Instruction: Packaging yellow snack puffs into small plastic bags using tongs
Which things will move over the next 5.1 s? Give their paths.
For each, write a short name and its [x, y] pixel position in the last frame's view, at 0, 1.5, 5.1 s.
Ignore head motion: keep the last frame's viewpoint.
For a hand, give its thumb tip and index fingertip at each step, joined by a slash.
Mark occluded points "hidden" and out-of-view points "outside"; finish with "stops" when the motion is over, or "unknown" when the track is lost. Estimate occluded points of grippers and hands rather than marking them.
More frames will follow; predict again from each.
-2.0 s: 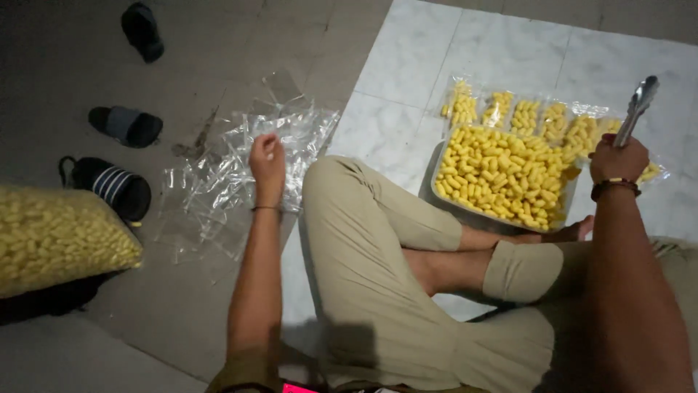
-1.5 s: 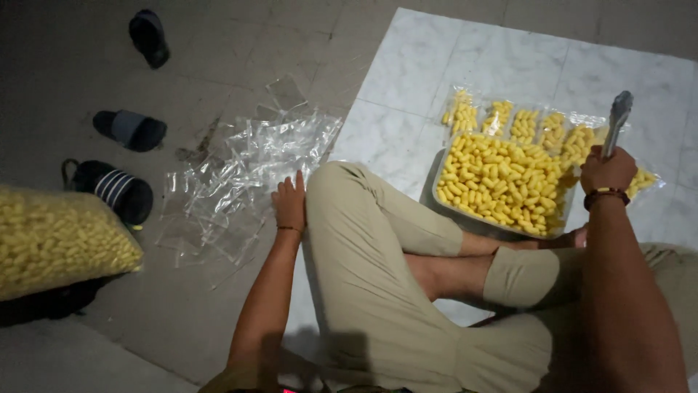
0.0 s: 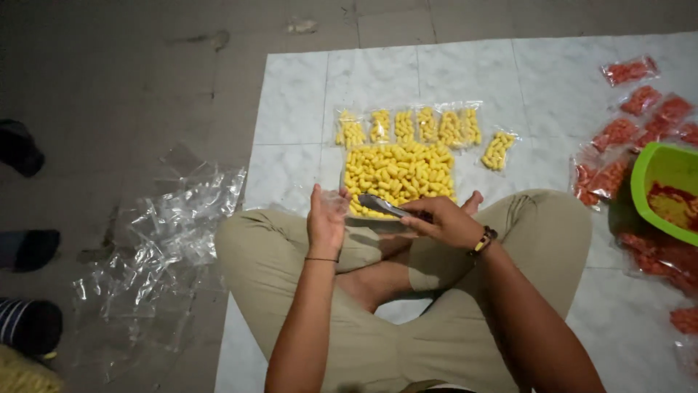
metal tongs: [390, 209] [360, 210] [384, 186]
small clear plastic bag: [333, 203] [339, 207] [342, 175]
left hand: [317, 185]/[329, 191] [309, 192]/[324, 186] [327, 177]/[323, 170]
right hand: [404, 221]/[396, 209] [384, 222]/[376, 206] [400, 205]/[400, 181]

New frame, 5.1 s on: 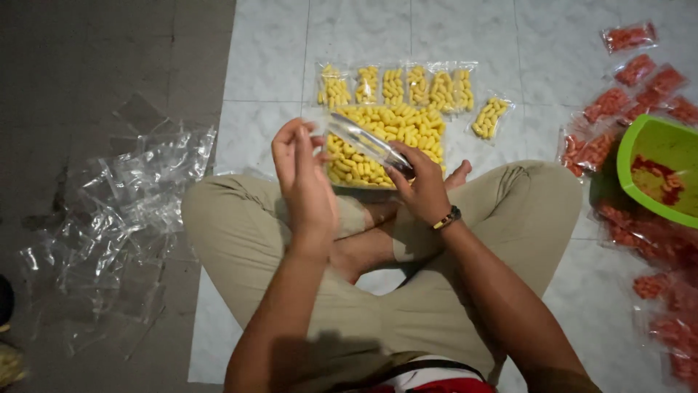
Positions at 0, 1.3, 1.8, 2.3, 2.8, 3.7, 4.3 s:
metal tongs: [371, 145] [363, 184] [351, 166] [377, 174] [418, 157] [397, 163] [389, 185]
small clear plastic bag: [325, 131] [340, 172] [335, 153] [326, 149] [315, 163] [321, 165] [315, 168]
left hand: [308, 133]/[304, 125] [316, 171]/[322, 134] [313, 155]/[310, 122] [314, 153]/[314, 111] [286, 148]/[297, 136] [289, 148]/[297, 133] [283, 147]/[274, 141]
right hand: [388, 167]/[389, 140] [377, 205]/[367, 171] [369, 195]/[373, 201] [398, 200]/[387, 178] [426, 183]/[423, 156] [411, 177]/[408, 161] [403, 200]/[398, 178]

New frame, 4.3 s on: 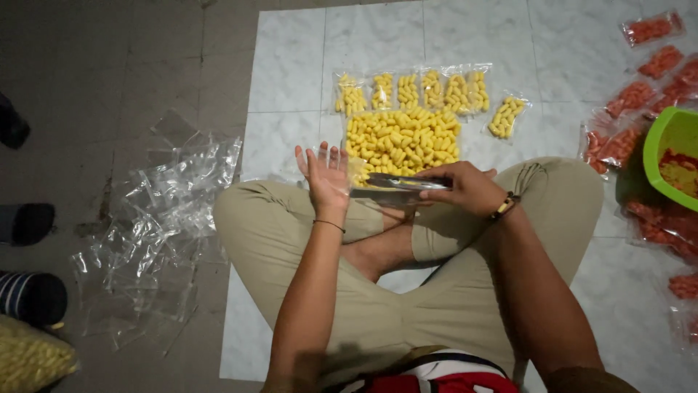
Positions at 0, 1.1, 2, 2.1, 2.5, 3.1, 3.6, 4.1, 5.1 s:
metal tongs: [406, 182] [391, 179] [372, 178] [372, 178] [369, 183] [371, 181] [375, 180] [379, 178] [389, 173]
small clear plastic bag: [335, 170] [338, 169] [345, 169] [349, 170] [353, 175] [356, 169] stops
left hand: [306, 152]/[297, 146] [295, 159]/[315, 136] [307, 156]/[325, 136] [314, 156]/[332, 137] [323, 156]/[342, 139] [324, 154]/[346, 138] [320, 154]/[343, 137] [327, 152]/[344, 141] [326, 152]/[341, 141]
right hand: [419, 196]/[414, 175] [405, 193]/[395, 165] [386, 196]/[382, 169] [383, 197]/[382, 172] [378, 200]/[376, 182] [385, 197]/[380, 184] [394, 194]/[386, 172] [395, 191]/[384, 168] [405, 183]/[395, 162]

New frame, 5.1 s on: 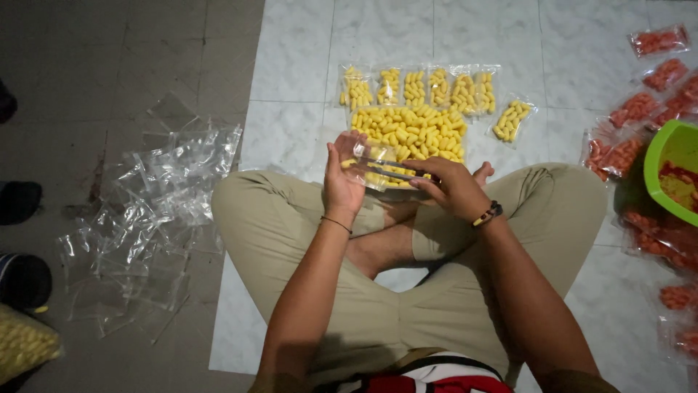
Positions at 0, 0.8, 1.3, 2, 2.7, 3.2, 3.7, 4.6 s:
metal tongs: [395, 170] [391, 173] [386, 172] [436, 164] [436, 164] [425, 164] [432, 162] [397, 169]
small clear plastic bag: [364, 162] [364, 165] [361, 163] [346, 159] [346, 160] [348, 160] [347, 158] [372, 166]
yellow snack puff: [348, 163] [334, 162] [329, 160] [313, 160] [314, 162] [315, 161] [311, 163] [338, 162]
left hand: [331, 145]/[347, 135] [341, 145]/[353, 136] [333, 146]/[349, 135] [315, 144]/[331, 133] [318, 145]/[334, 134] [319, 144]/[335, 133] [314, 146]/[329, 136] [345, 145]/[360, 139]
right hand: [411, 181]/[402, 159] [407, 182]/[397, 161] [405, 183]/[396, 160] [444, 172]/[443, 155] [441, 176]/[439, 158] [435, 175]/[432, 159] [445, 172]/[442, 151] [408, 180]/[405, 159]

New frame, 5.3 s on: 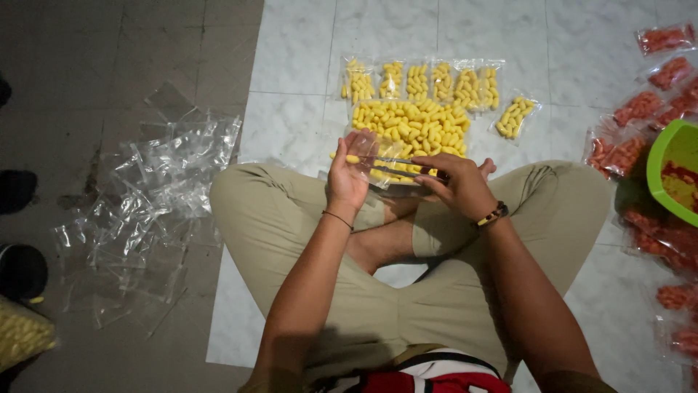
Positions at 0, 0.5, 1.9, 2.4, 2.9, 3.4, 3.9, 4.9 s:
metal tongs: [404, 168] [401, 164] [397, 162] [398, 160] [393, 154] [394, 157] [392, 161] [430, 164]
small clear plastic bag: [369, 159] [366, 156] [374, 156] [370, 157] [378, 151] [376, 152] [374, 152] [351, 147]
yellow snack puff: [333, 156] [330, 154] [339, 146] [334, 146] [346, 141] [343, 143] [340, 146] [317, 144]
left hand: [340, 139]/[355, 132] [337, 138]/[353, 131] [345, 141]/[364, 134] [343, 143]/[358, 133] [355, 137]/[370, 127] [350, 134]/[377, 128] [346, 136]/[372, 131] [324, 137]/[346, 130]
right hand: [417, 178]/[409, 157] [417, 175]/[411, 153] [410, 172]/[407, 148] [412, 171]/[409, 151] [407, 170]/[408, 149] [412, 173]/[408, 151] [410, 175]/[403, 151] [439, 176]/[437, 157]

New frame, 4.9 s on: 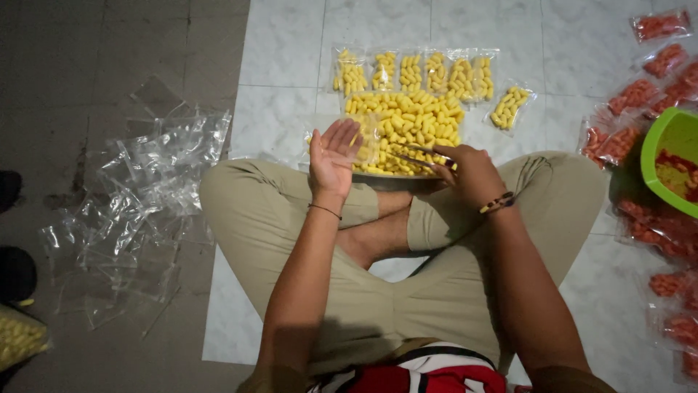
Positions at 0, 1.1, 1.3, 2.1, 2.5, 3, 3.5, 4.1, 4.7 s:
metal tongs: [423, 156] [437, 144] [430, 151] [405, 155] [403, 156] [396, 148] [393, 150] [394, 150] [406, 155]
small clear plastic bag: [344, 140] [342, 139] [343, 139] [368, 149] [370, 149] [370, 145] [370, 146] [373, 148] [367, 144]
yellow snack puff: [309, 138] [307, 139] [309, 137] [333, 137] [335, 139] [335, 138] [336, 138] [339, 140] [333, 141]
yellow snack puff: hidden hidden hidden [352, 147] [352, 148] [352, 132] [350, 135] hidden hidden
left hand: [315, 130]/[338, 123] [313, 131]/[336, 123] [315, 130]/[338, 123] [342, 131]/[366, 130] [345, 132]/[365, 128] [344, 131]/[350, 120] [343, 131]/[356, 124] [348, 132]/[360, 126] [340, 132]/[354, 125]
right hand: [432, 169]/[430, 149] [460, 154]/[452, 134] [451, 159]/[444, 140] [419, 168]/[416, 146] [418, 168]/[412, 147] [414, 160]/[409, 139] [412, 164]/[410, 140] [411, 161]/[409, 141] [417, 165]/[411, 142]

